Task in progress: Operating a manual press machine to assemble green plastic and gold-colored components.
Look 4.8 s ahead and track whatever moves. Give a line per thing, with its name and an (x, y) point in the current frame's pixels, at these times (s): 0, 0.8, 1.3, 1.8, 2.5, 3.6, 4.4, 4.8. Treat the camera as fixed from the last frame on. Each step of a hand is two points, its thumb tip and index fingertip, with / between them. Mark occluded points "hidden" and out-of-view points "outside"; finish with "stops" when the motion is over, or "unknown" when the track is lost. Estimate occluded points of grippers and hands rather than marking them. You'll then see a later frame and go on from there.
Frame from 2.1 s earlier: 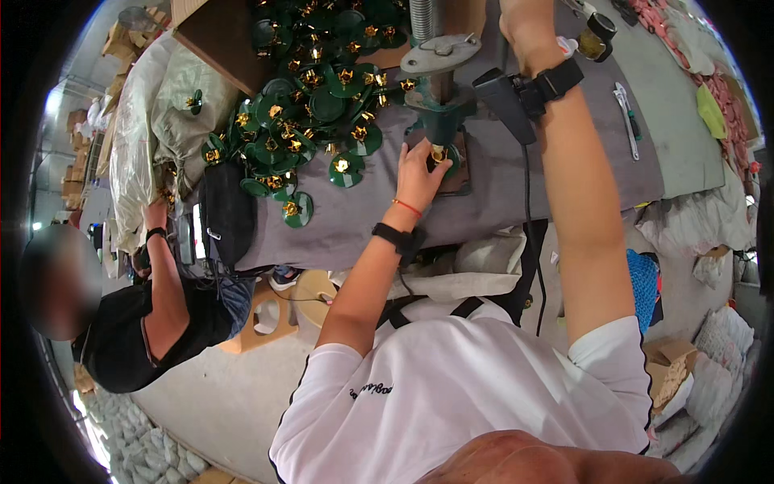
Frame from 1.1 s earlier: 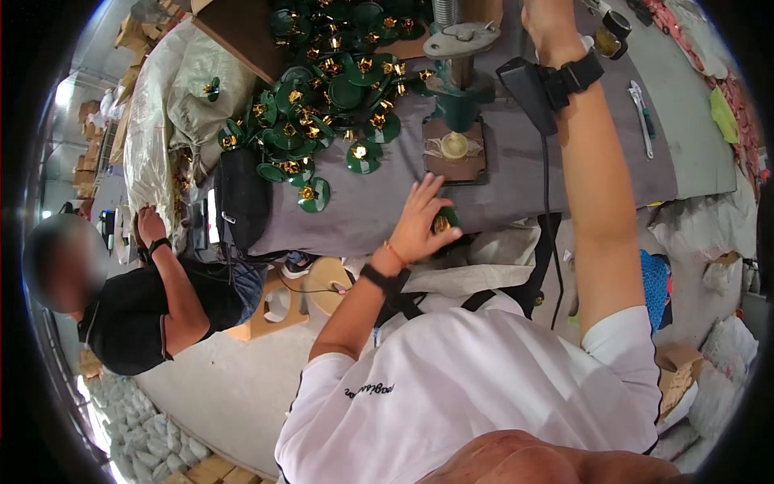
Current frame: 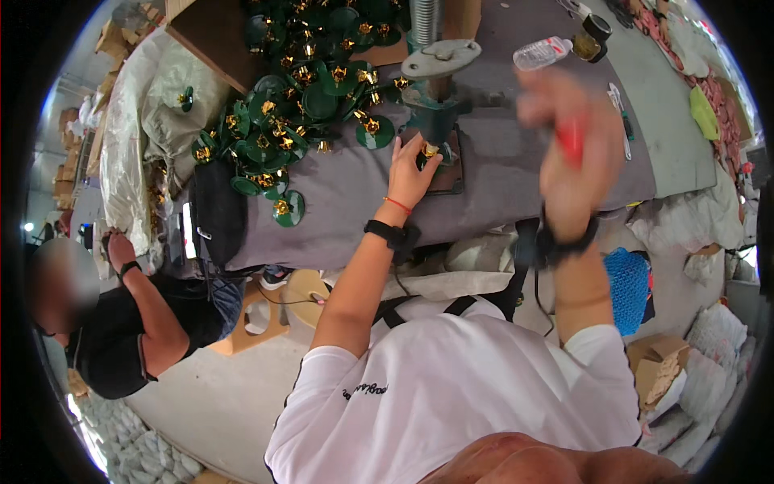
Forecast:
press lever with red knob: (571, 137) hidden hidden (562, 153) hidden (511, 241) hidden hidden
green disc with gold fitting: (432, 155) (420, 234) hidden hidden hidden hidden hidden hidden
green disc with gold fitting: (375, 131) (375, 131) (380, 143) (437, 153) (427, 208) hidden hidden hidden
green disc with gold fitting: (288, 208) (288, 208) (288, 208) (288, 208) (288, 208) (436, 155) (418, 240) hidden
left hand: (439, 159)/(430, 139) (426, 227)/(419, 202) (382, 143)/(373, 133) (440, 158)/(418, 125) (438, 200)/(427, 187) (440, 160)/(425, 128) (338, 150)/(336, 129) (411, 165)/(409, 146)
right hand: (572, 110)/(539, 97) outside outside (565, 124)/(528, 122) outside (497, 238)/(500, 232) outside outside

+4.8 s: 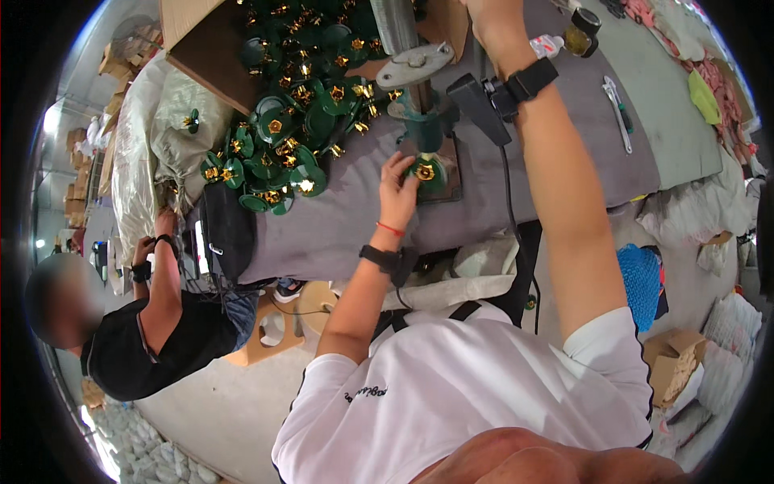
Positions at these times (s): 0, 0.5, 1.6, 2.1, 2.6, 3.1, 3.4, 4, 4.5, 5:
press lever with red knob: hidden outside hidden hidden (514, 252) hidden hidden hidden (550, 157) (510, 12)
green disc with gold fitting: (427, 173) (440, 164) (425, 233) hidden hidden hidden hidden hidden hidden hidden
green disc with gold fitting: (307, 180) (307, 180) (307, 180) (408, 177) (428, 161) (429, 166) (427, 229) stops
green disc with gold fitting: hidden hidden hidden (293, 193) (293, 193) (293, 193) (293, 193) (364, 190) (431, 164) (431, 163)
left hand: (410, 175)/(408, 157) (447, 171)/(425, 149) (417, 218)/(404, 196) (408, 176)/(393, 160) (442, 163)/(424, 155) (445, 175)/(431, 163) (345, 204)/(311, 193) (375, 184)/(350, 173) (438, 166)/(418, 142) (439, 175)/(430, 156)
right hand: outside outside outside outside (531, 245)/(509, 227) outside outside outside (534, 127)/(511, 121) outside/(492, 10)

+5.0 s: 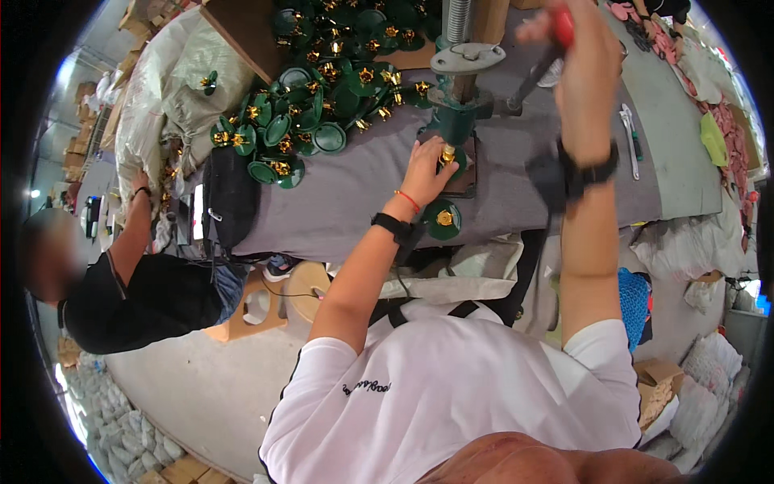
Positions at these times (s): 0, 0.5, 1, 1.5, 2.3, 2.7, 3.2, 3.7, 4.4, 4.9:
press lever with red knob: (562, 27) (551, 115) (532, 191) (512, 246) outside outside (576, 122) (567, 43) outside outside
green disc with gold fitting: hidden hidden (385, 108) (385, 108) (385, 108) (421, 155) (452, 159) (448, 157) hidden hidden
green disc with gold fitting: (416, 93) (416, 93) (416, 93) (416, 93) (416, 93) (416, 93) (416, 93) (416, 93) (431, 134) (440, 163)
left hand: (453, 171)/(448, 152) (368, 124)/(360, 102) (445, 162)/(436, 144) (457, 164)/(443, 143) (402, 155)/(398, 136) (412, 162)/(408, 142) (456, 166)/(446, 148) (455, 166)/(447, 147) (432, 96)/(435, 89) (439, 169)/(427, 156)
right hand: (583, 9)/(546, 22) outside outside (517, 239)/(513, 233) outside outside (581, 95)/(555, 92) (580, 20)/(552, 21) outside outside

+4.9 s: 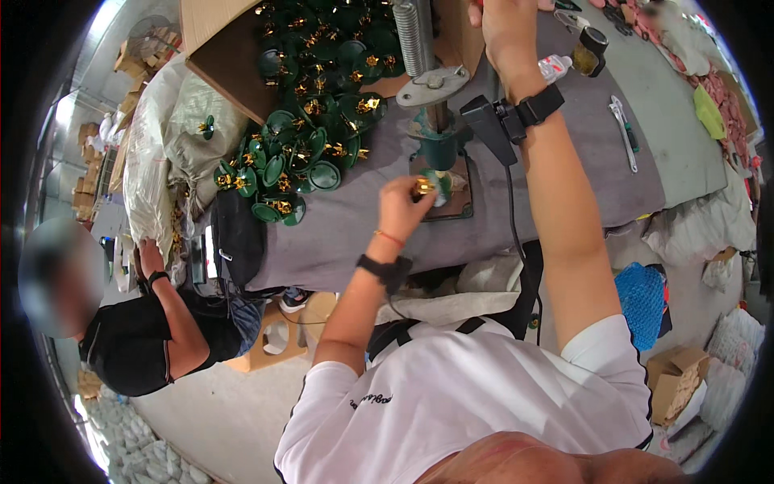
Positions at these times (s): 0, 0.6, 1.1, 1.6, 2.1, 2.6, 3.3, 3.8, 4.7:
press lever with red knob: (479, 4) (514, 264) (486, 1) (496, 11) (509, 26) (547, 139) outside outside (519, 25)
green disc with gold fitting: (432, 188) (445, 179) (428, 272) hidden hidden hidden hidden hidden hidden
green disc with gold fitting: hidden hidden hidden (386, 167) (444, 177) (443, 176) hidden hidden hidden
green disc with gold fitting: hidden hidden hidden hidden hidden hidden hidden (425, 187) (444, 178)
left hand: (432, 193)/(420, 182) (454, 185)/(438, 167) (419, 237)/(414, 219) (374, 171)/(369, 159) (451, 184)/(436, 168) (454, 183)/(441, 161) (325, 161)/(324, 141) (425, 189)/(415, 184) (456, 187)/(443, 176)
right hand: outside (514, 255)/(512, 249) outside outside (524, 18)/(499, 35) (548, 116)/(523, 126) outside outside (538, 1)/(507, 23)

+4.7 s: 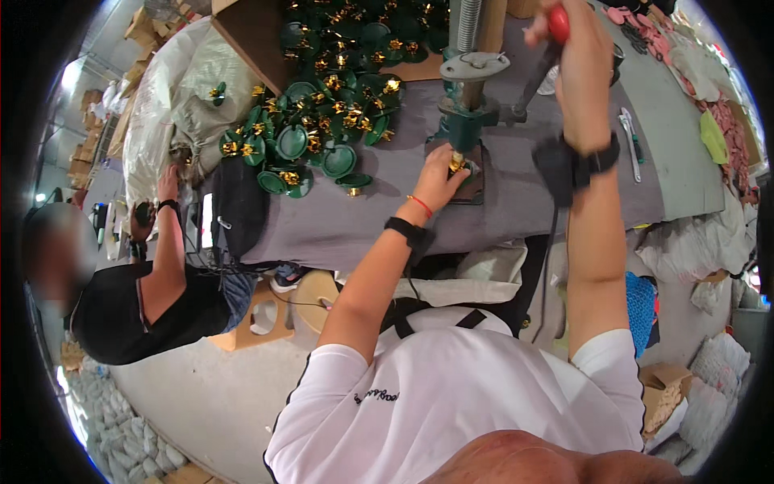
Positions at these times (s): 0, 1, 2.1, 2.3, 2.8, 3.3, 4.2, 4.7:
press lever with red knob: (558, 24) hidden outside outside outside (540, 47) (569, 203) hidden
green disc with gold fitting: (353, 183) (460, 166) (449, 242) stops
green disc with gold fitting: hidden hidden hidden hidden (387, 144) (443, 164) (459, 164) hidden
left hand: (468, 174)/(456, 162) (457, 175)/(448, 158) (432, 244)/(430, 212) (373, 175)/(360, 150) (386, 161)/(381, 140) (431, 161)/(435, 177) (465, 171)/(454, 150) (390, 205)/(385, 187)
right hand: (577, 7)/(546, 21) outside outside outside outside outside (571, 177)/(548, 173) outside

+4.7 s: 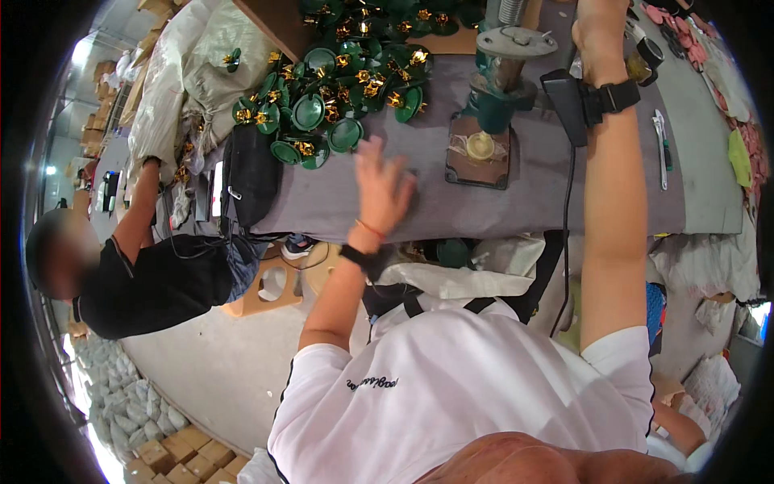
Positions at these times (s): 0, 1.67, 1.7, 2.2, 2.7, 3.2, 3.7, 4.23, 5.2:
press lever with red knob: hidden (624, 34) (624, 37) hidden hidden hidden (601, 208) (609, 116) outside
green disc with gold fitting: (345, 134) (484, 143) (476, 145) hidden hidden hidden hidden hidden hidden
green disc with gold fitting: hidden hidden hidden hidden (457, 151) (482, 143) (488, 143) (444, 249) hidden
left hand: (409, 183)/(405, 164) (492, 152)/(482, 138) (489, 158)/(479, 144) (354, 141)/(331, 126) (446, 148)/(445, 137) (489, 148)/(473, 131) (495, 148)/(479, 125) (414, 193)/(396, 170) (351, 136)/(321, 125)
right hand: outside (632, 13)/(609, 15) outside/(603, 1) outside outside outside (613, 185)/(585, 174) outside outside

